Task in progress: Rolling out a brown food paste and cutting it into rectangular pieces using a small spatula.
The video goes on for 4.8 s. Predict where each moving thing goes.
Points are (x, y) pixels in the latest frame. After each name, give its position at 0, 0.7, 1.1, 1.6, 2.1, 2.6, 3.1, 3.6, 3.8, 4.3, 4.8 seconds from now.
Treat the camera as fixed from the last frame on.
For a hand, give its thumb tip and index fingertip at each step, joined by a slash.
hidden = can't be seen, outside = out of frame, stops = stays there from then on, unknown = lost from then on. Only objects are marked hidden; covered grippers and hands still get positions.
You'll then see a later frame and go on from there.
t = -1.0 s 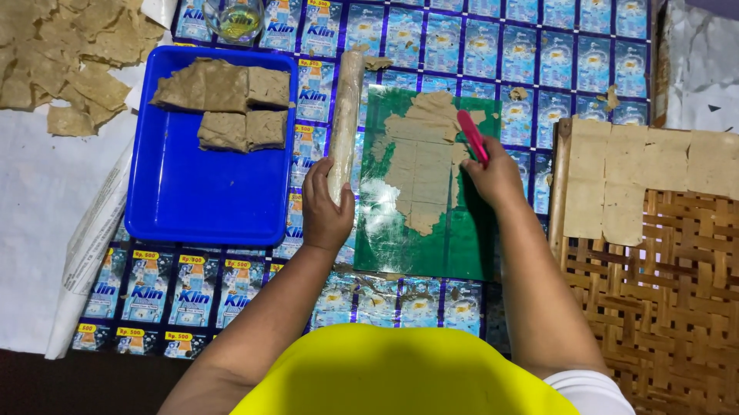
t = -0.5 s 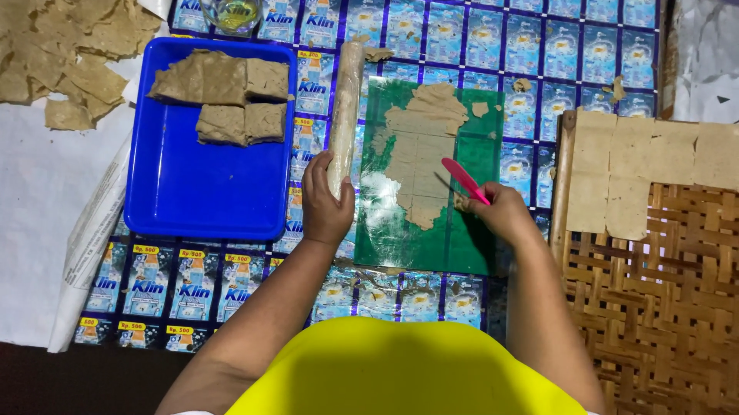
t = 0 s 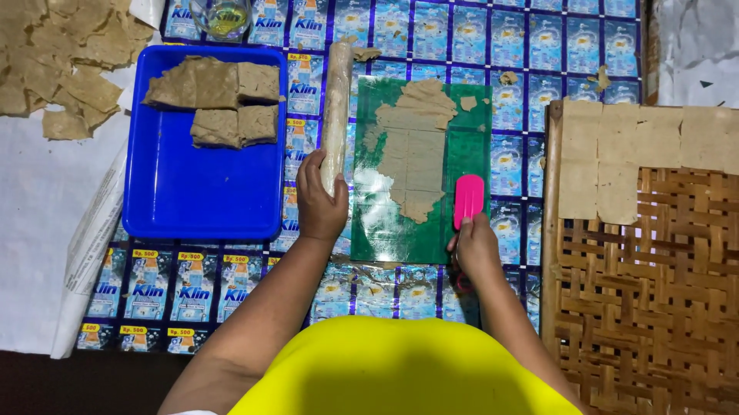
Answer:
pink spatula: (468, 213) (487, 166) (472, 116) (474, 144) (445, 163) (473, 174) (495, 179) stops
thin rectangular piece of brown paste: (425, 160) (425, 160) (425, 160) (425, 160) (428, 174) (411, 178) (431, 225) (480, 236) (536, 246) (693, 157) (695, 181)
left hand: (338, 176)/(327, 153) (339, 177)/(326, 154) (340, 175)/(327, 151) (359, 169)/(361, 144) (378, 141)/(404, 152) (357, 166)/(391, 169) (401, 178)/(429, 206) (440, 177)/(460, 196) (447, 195)/(458, 197) (448, 231)/(448, 207) (448, 230)/(449, 206)
right hand: (465, 221)/(460, 228) (492, 178)/(491, 173) (487, 121)/(478, 122) (474, 152)/(482, 159) (456, 179)/(456, 171) (472, 203)/(483, 177) (482, 195)/(446, 189) (547, 221)/(498, 217) (598, 233)/(551, 226) outside/(721, 145) outside/(714, 185)

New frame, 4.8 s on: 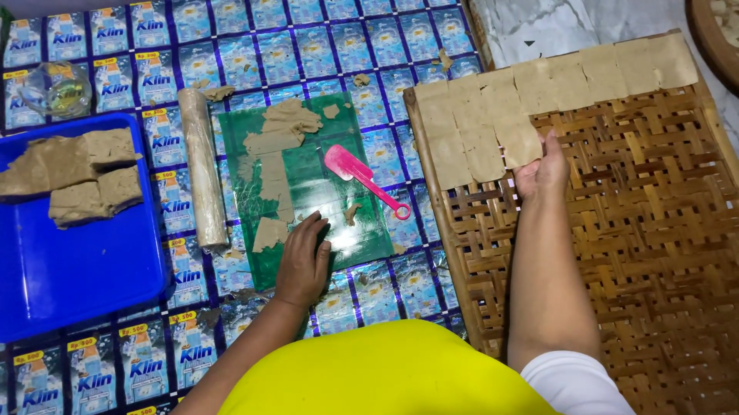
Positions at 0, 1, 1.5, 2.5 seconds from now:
pink spatula: (363, 179) (363, 179) (362, 173) (314, 221)
flat ragged paste offcut: (269, 234) (269, 234) (269, 234) (297, 209)
small crumpled paste scrap: (351, 213) (351, 213) (351, 213) (321, 204)
left hand: (328, 240)/(328, 219) (327, 239)/(328, 218) (294, 223)/(310, 207) (259, 212)/(263, 190)
right hand: (558, 137)/(541, 139) (560, 140)/(547, 145) (376, 203)/(374, 178) (336, 219)/(326, 215)

